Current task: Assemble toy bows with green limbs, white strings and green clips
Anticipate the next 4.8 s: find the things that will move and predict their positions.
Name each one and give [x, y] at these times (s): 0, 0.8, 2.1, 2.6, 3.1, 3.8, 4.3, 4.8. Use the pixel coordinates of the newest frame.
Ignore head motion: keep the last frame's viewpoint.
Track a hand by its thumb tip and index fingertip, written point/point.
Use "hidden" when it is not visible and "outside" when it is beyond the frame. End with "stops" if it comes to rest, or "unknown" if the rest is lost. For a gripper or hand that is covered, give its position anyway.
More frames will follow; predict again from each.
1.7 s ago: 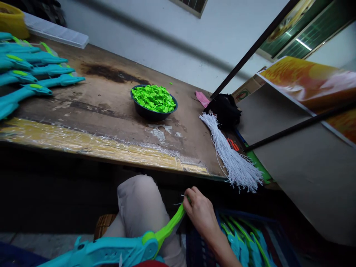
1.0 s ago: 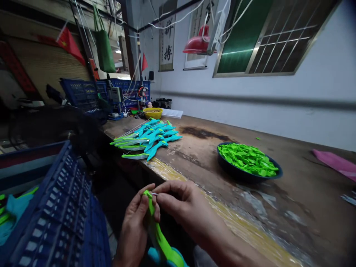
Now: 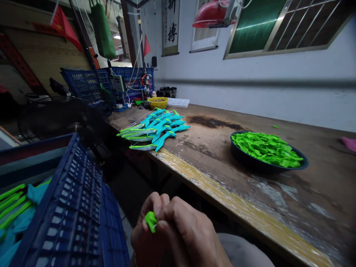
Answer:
teal toy bow with green limbs: [151, 222] [175, 203] [214, 236] [210, 236] [204, 236] stops
white string: hidden hidden [234, 233] [236, 240] [224, 232] [218, 214] [216, 215] [215, 215]
left hand: [144, 222]/[158, 221] [175, 204]/[179, 199] [221, 208]/[219, 218] [220, 210]/[214, 213] [213, 204]/[215, 216] [209, 205]/[212, 221] [210, 206]/[212, 221] [212, 206]/[215, 223]
right hand: [163, 218]/[162, 232] [189, 217]/[174, 205] [227, 210]/[230, 220] [232, 217]/[225, 227] [226, 214]/[219, 218] [232, 216]/[226, 211] [221, 221]/[214, 216] [221, 219]/[217, 223]

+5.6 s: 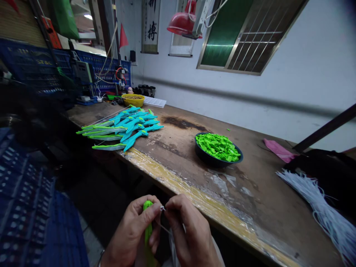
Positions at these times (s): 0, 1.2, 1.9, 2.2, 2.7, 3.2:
teal toy bow with green limbs: [148, 234] [147, 238] [146, 240] [147, 240] [147, 243] [144, 245]
white string: [162, 210] [161, 212] [163, 236] [162, 215] [163, 218] [164, 222]
left hand: [161, 203]/[160, 214] [159, 206]/[161, 213] [160, 211]/[158, 223] [159, 211]/[159, 225] [160, 213]/[158, 231] [158, 217]/[159, 235]
right hand: [170, 210]/[166, 218] [169, 211]/[165, 220] [161, 217]/[153, 214] [160, 215]/[160, 224] [160, 219]/[161, 227] [166, 221]/[171, 227]

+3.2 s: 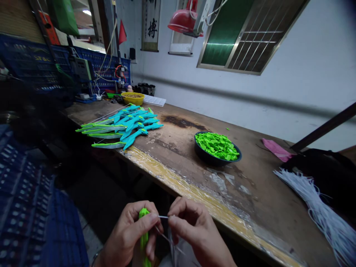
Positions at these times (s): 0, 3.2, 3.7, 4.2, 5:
teal toy bow with green limbs: hidden hidden hidden [101, 62] [204, 173]
right hand: [166, 217]/[171, 223] [212, 146]/[214, 143] [213, 144]/[216, 145] [227, 142]/[229, 144] [216, 181]/[214, 184]

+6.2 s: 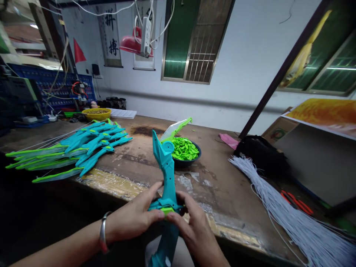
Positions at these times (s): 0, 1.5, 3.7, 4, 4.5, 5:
teal toy bow with green limbs: [168, 205] [165, 210] [109, 181] [126, 183] [144, 186] [155, 190]
small green plastic clip: [166, 211] [163, 217] [108, 176] hidden hidden hidden
small green plastic clip: hidden hidden hidden hidden [161, 170] [160, 189]
left hand: [167, 215]/[170, 184] [161, 227]/[176, 200] [105, 176]/[114, 166] [119, 176]/[123, 167] [146, 187]/[147, 176] [159, 193]/[159, 178]
right hand: [168, 211]/[169, 195] [170, 223]/[167, 213] [175, 152]/[178, 150] [176, 150]/[178, 148] [158, 167]/[161, 168] [161, 185]/[162, 187]

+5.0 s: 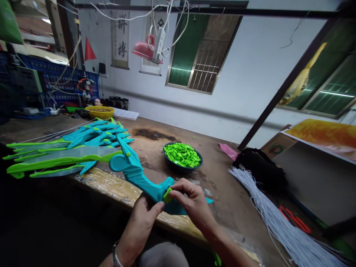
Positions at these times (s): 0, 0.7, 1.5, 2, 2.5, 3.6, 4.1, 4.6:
teal toy bow with green limbs: [161, 196] [164, 204] [164, 214] [176, 224] [179, 232] [169, 235] [134, 240] [110, 252]
small green plastic clip: [167, 195] [171, 204] [170, 216] [182, 228] [186, 238] [174, 237] [133, 243] [107, 258]
left hand: [166, 199]/[165, 183] [168, 209]/[163, 193] [166, 221]/[164, 213] [180, 230]/[174, 216] [183, 243]/[176, 216] [174, 242]/[170, 224] [136, 224]/[137, 223] [103, 238]/[113, 220]
right hand: [169, 191]/[169, 194] [170, 205]/[169, 185] [172, 213]/[173, 199] [182, 225]/[180, 206] [192, 232]/[187, 211] [173, 244]/[176, 224] [263, 226]/[268, 225] [263, 228]/[268, 228]

